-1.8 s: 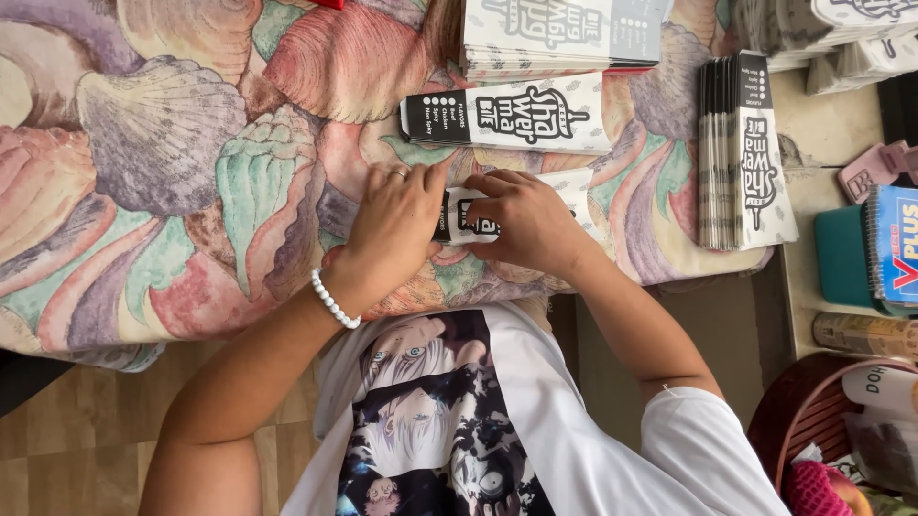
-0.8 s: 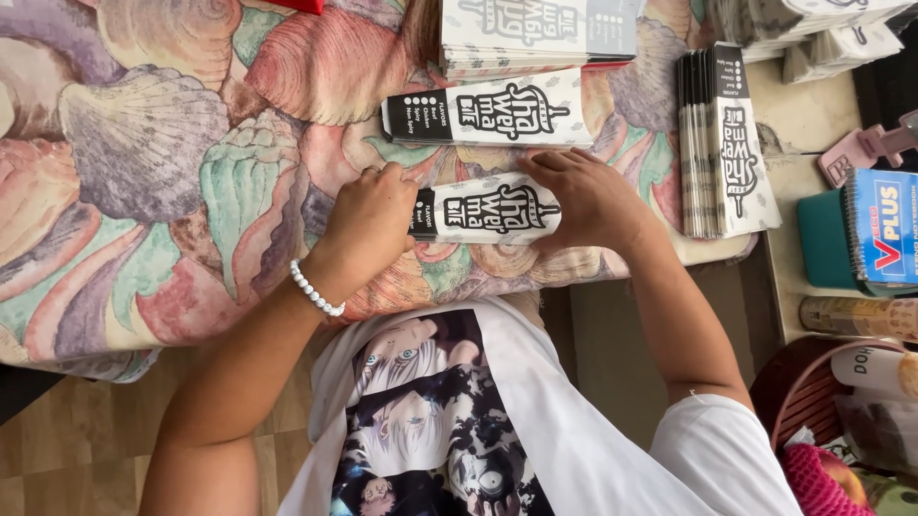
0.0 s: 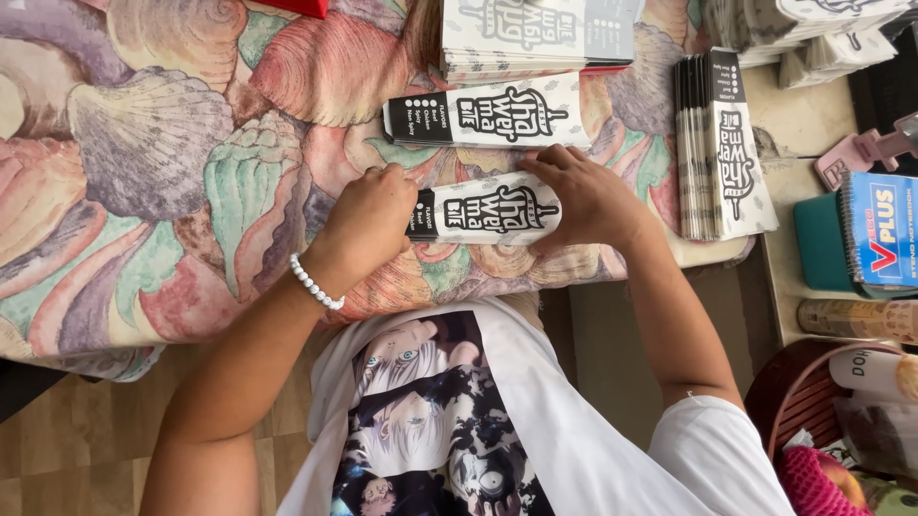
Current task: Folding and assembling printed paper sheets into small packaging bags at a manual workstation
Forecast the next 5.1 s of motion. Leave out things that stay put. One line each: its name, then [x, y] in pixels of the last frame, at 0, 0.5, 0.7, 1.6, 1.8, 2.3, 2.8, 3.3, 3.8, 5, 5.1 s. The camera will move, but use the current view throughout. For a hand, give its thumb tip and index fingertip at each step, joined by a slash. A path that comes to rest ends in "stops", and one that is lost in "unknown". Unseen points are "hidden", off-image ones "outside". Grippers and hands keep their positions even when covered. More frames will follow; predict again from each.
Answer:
left hand: [399, 249]/[398, 209] [398, 246]/[396, 202] [393, 243]/[397, 203] [400, 243]/[394, 210] [395, 237]/[393, 210] [402, 232]/[418, 189] [409, 233]/[425, 205] [418, 230]/[423, 208] [412, 253]/[411, 228] [426, 233]/[432, 195] [423, 234]/[430, 195]
right hand: [531, 259]/[519, 166] [551, 268]/[591, 164] [546, 255]/[575, 164] [500, 228]/[509, 167] [449, 244]/[445, 191] [441, 248]/[436, 186] [444, 250]/[435, 187] [508, 257]/[497, 180] [517, 251]/[508, 177] [489, 260]/[492, 175] [463, 244]/[467, 178]

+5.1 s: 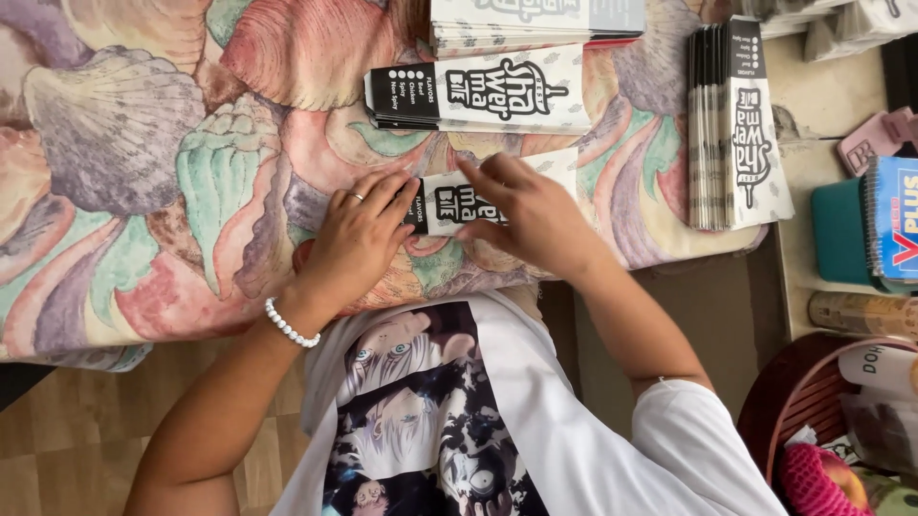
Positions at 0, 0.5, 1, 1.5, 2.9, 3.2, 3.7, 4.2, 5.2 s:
left hand: [413, 226]/[419, 185] [408, 220]/[414, 187] [429, 221]/[430, 173] [436, 221]/[432, 172] [435, 221]/[431, 168] [442, 227]/[438, 173] stops
right hand: [454, 238]/[458, 167] [432, 235]/[432, 180] [435, 236]/[436, 184] [498, 240]/[497, 165] [514, 223]/[518, 165] [510, 236]/[525, 164] [433, 221]/[434, 173] [544, 191]/[553, 152] [480, 236]/[493, 171]

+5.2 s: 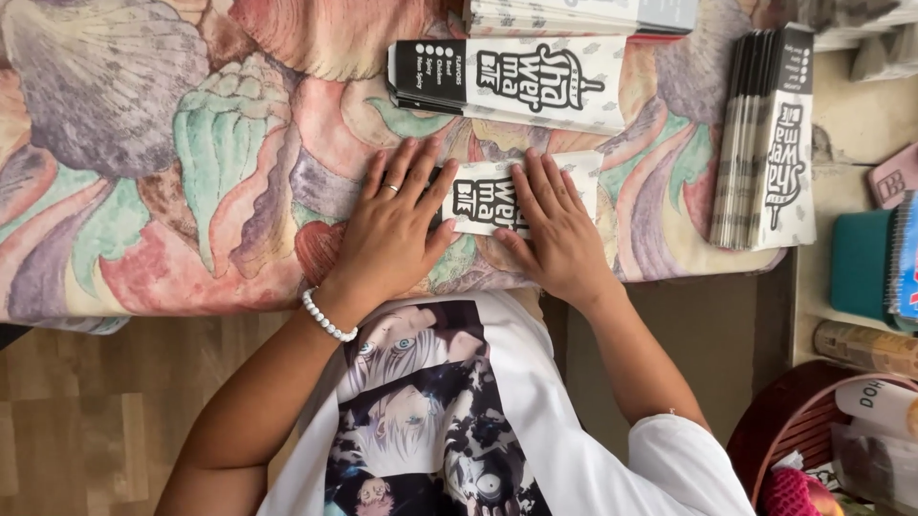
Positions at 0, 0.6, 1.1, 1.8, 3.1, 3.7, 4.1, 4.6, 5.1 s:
thin stack of folded printed paper bags: [495, 195] [485, 195] [493, 198] [494, 198] [502, 81] [501, 85] hidden hidden hidden
thick stack of folded printed paper bags: [506, 82] [506, 82] [506, 82] [506, 82] [506, 82] [509, 87] [510, 98] [537, 84] [533, 86]
left hand: [453, 224]/[457, 164] [443, 229]/[456, 215] [444, 230]/[454, 211] [441, 238]/[448, 204] [448, 126]/[463, 42] [446, 127]/[452, 51] [441, 115]/[476, 62] [541, 155]/[476, 34] [536, 170]/[498, 97]
right hand: [493, 233]/[514, 166] [491, 236]/[513, 167] [534, 249]/[535, 176] [539, 244]/[524, 171] [548, 45]/[538, 52] [512, 64]/[502, 11] [498, 84]/[491, 58] [517, 123]/[562, 49] [564, 162]/[553, 91]

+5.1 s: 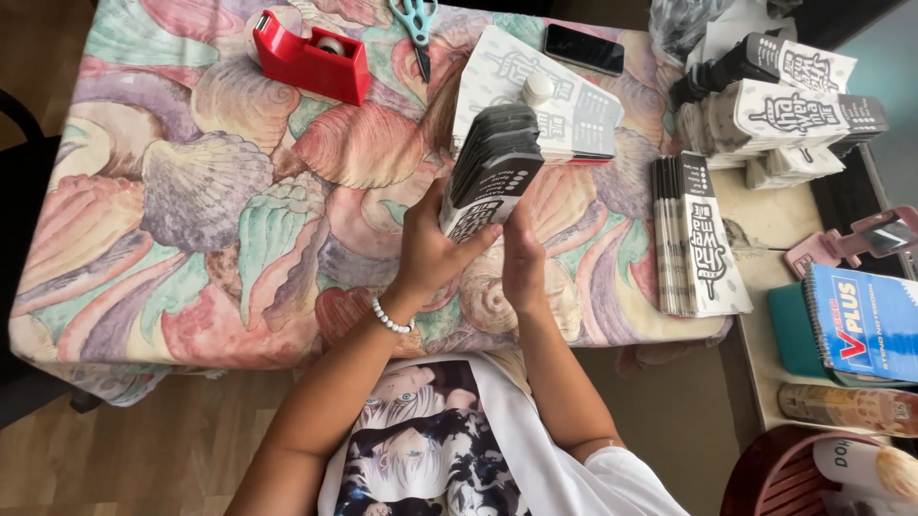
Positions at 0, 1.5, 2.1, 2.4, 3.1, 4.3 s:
thick stack of folded printed paper bags: [491, 172] [466, 229] [471, 216] [467, 217] [462, 218] [454, 219]
left hand: [500, 229]/[471, 182] [449, 264]/[438, 217] [397, 250]/[406, 208] [399, 252]/[402, 210] [392, 252]/[398, 211] [384, 253]/[391, 216]
right hand: [526, 232]/[515, 186] [499, 207]/[483, 200] [513, 276]/[497, 187] [516, 266]/[499, 185] [513, 268]/[494, 187] [494, 271]/[493, 171]

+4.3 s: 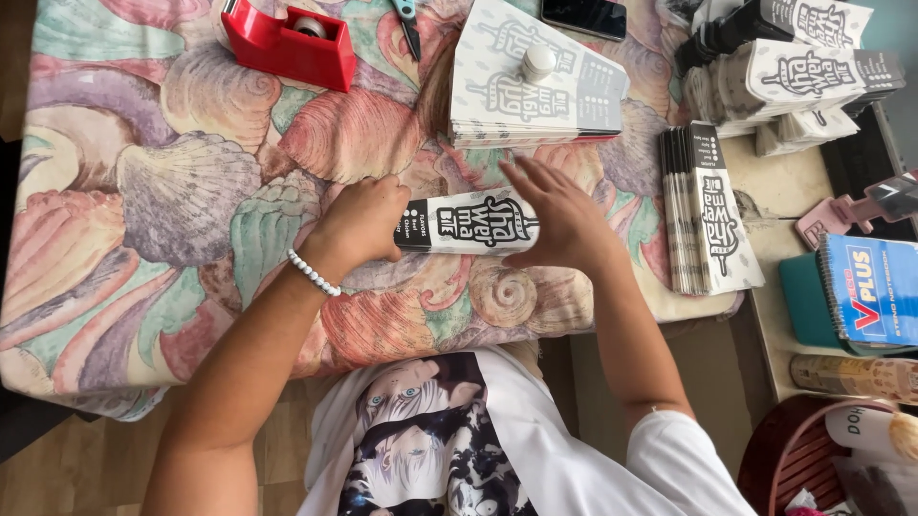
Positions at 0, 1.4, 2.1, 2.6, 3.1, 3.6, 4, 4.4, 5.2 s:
thick stack of folded printed paper bags: [466, 224] [475, 222] [480, 221] [479, 221] [475, 221] [476, 222] [468, 220] [469, 220] [469, 195]
left hand: [389, 256]/[394, 216] [441, 231]/[436, 197] [429, 235]/[432, 195] [427, 236]/[434, 194] [429, 238]/[439, 201] [438, 241]/[436, 202] [447, 255]/[419, 195] [418, 260]/[423, 195] [442, 207]/[486, 92]
right hand: [508, 270]/[501, 163] [440, 250]/[433, 199] [564, 250]/[566, 183] [431, 266]/[443, 210] [499, 251]/[518, 196] [510, 260]/[516, 193] [452, 260]/[445, 193] [454, 257]/[444, 188] [478, 170]/[460, 154]

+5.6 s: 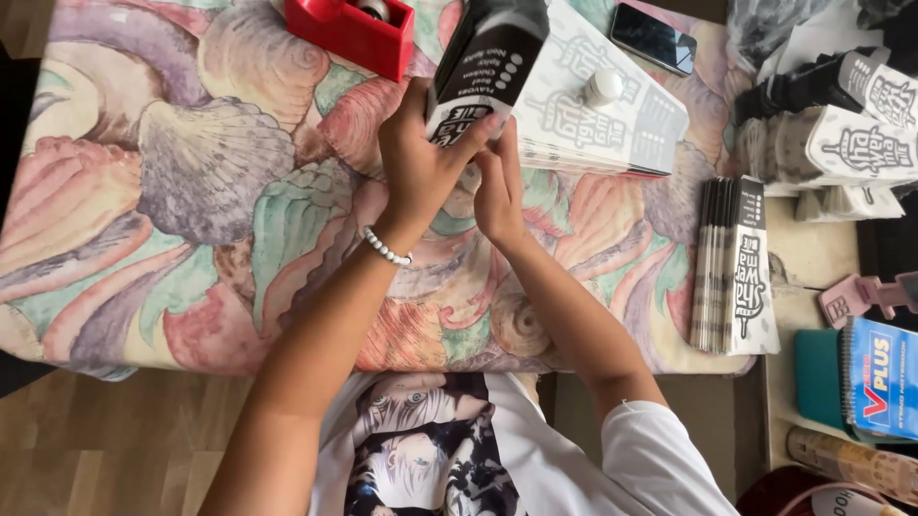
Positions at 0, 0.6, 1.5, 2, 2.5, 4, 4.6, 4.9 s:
thick stack of folded printed paper bags: [480, 79] [478, 79] [479, 80] [475, 81] [478, 82] [419, 92] [219, 35] outside
red tape dispenser: [351, 32] [351, 32] [351, 32] [351, 32] [351, 32] [351, 32] [346, 16] outside
left hand: [496, 117]/[449, 103] [473, 149]/[447, 131] [446, 126]/[440, 112] [481, 136]/[437, 93] [478, 129]/[443, 108] [397, 127]/[391, 65] [200, 71]/[179, 5] [228, 21]/outside
right hand: [485, 143]/[472, 114] [479, 142]/[475, 130] [468, 143]/[465, 118] [480, 147]/[470, 121] [477, 146]/[467, 126] [448, 104]/[441, 103] [372, 62]/[382, 1] [429, 26]/outside

